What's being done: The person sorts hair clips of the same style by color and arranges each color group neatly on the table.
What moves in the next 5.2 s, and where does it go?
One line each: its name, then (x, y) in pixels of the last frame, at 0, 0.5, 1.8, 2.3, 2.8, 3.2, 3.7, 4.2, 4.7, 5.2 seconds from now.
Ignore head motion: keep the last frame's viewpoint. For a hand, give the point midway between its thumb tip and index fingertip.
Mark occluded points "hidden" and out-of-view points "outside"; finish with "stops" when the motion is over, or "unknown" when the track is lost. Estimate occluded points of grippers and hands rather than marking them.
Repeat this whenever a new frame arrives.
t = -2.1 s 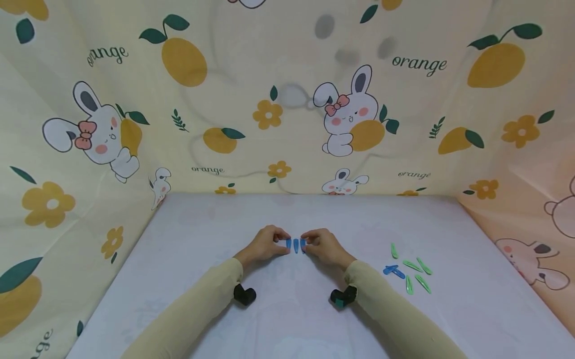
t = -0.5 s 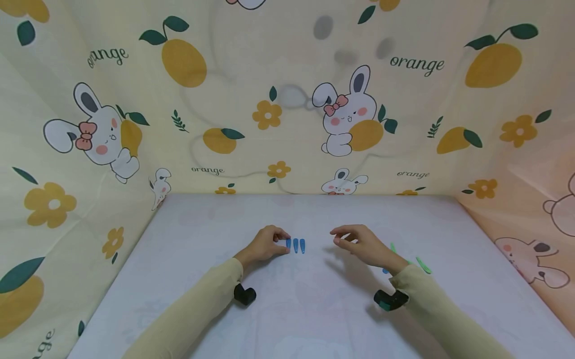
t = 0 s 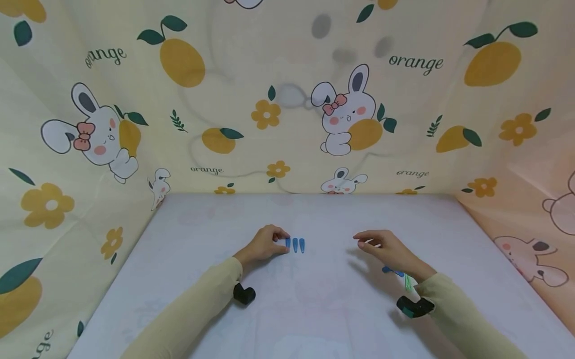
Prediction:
blue hair clip: (387, 269) (387, 269) (387, 266) (387, 269) (385, 258) (382, 256) (371, 245) (356, 240) (331, 242) (317, 242)
right hand: (361, 242) (383, 252) (391, 265) (391, 268) (389, 256) (384, 252) (373, 243) (356, 237) (333, 239) (321, 240)

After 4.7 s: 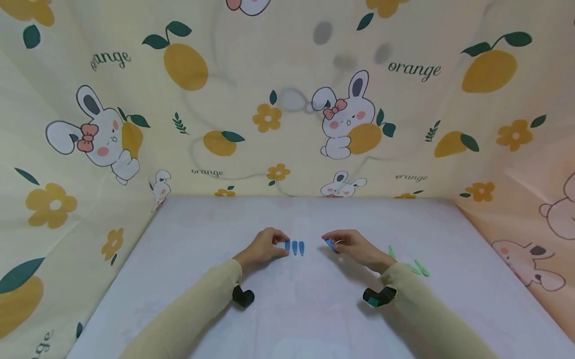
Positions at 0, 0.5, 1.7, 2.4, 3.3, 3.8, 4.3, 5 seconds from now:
blue hair clip: (331, 244) (317, 244) (309, 247) stops
right hand: (333, 242) (321, 242) (312, 246) (312, 245) (323, 238) (338, 240) (355, 242) (380, 249)

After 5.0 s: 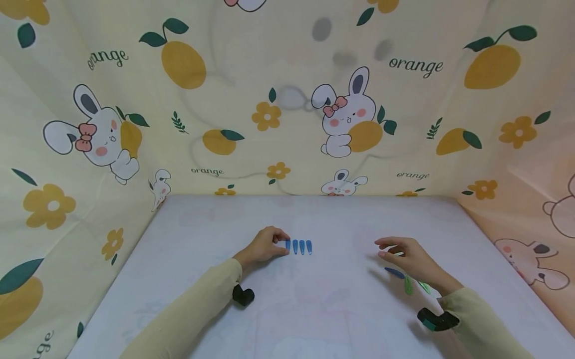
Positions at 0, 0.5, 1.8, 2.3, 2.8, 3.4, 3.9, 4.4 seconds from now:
blue hair clip: (395, 273) (395, 273) (395, 273) (393, 273) (396, 261) (391, 249) (383, 246) (379, 241)
right hand: (381, 248) (398, 262) (401, 275) (401, 275) (399, 262) (395, 250) (385, 247) (381, 234)

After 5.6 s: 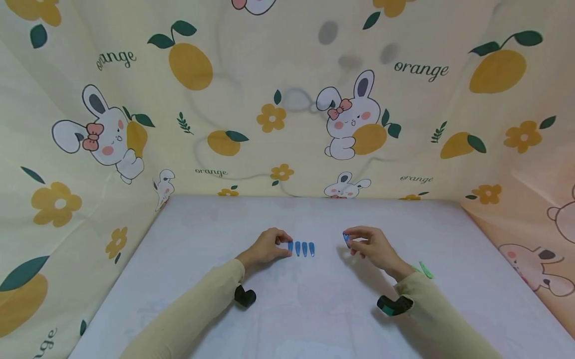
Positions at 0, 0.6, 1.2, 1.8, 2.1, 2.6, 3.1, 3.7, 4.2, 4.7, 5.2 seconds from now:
blue hair clip: (348, 240) (326, 247) (319, 249) stops
left hand: (298, 247) (298, 247) (297, 248) (297, 247) (297, 247) (298, 247) (298, 247) (297, 238) (314, 229) (337, 233) (372, 250)
right hand: (351, 238) (332, 244) (323, 247) (323, 248) (323, 249) (324, 248) (325, 246) (334, 240) (356, 236) (391, 239) (419, 250)

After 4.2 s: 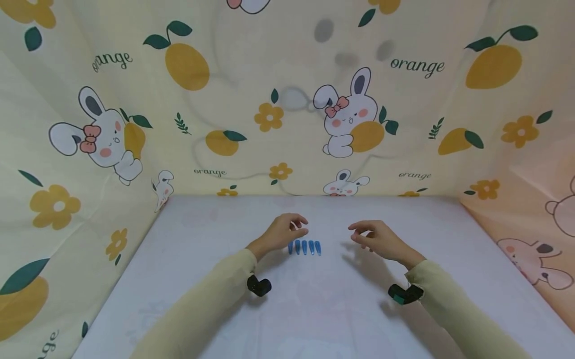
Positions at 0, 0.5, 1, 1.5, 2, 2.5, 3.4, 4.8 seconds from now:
green hair clip: (396, 252) (396, 252) (396, 252) (396, 252) (396, 252) (397, 255) hidden (363, 246)
left hand: (313, 227) (337, 231) (371, 247) (399, 258) (402, 254) (405, 259) (402, 246) (370, 247)
right hand: (355, 234) (390, 236) (418, 247) (429, 261) stops

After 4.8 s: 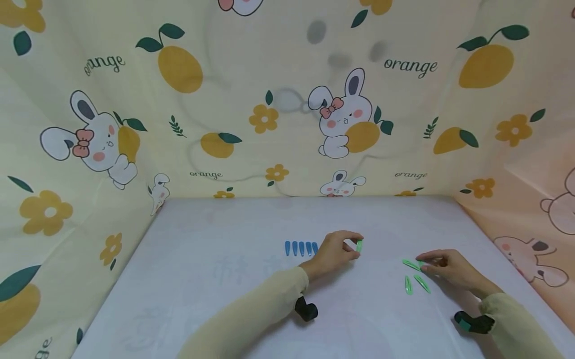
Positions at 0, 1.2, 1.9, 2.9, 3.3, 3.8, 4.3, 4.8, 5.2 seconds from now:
green hair clip: (359, 246) (311, 260) (290, 266) stops
left hand: (366, 247) (319, 262) (298, 266) stops
right hand: (423, 264) (424, 263) (423, 263) (423, 263) (425, 262) (422, 259) (416, 262) (410, 262) (412, 253)

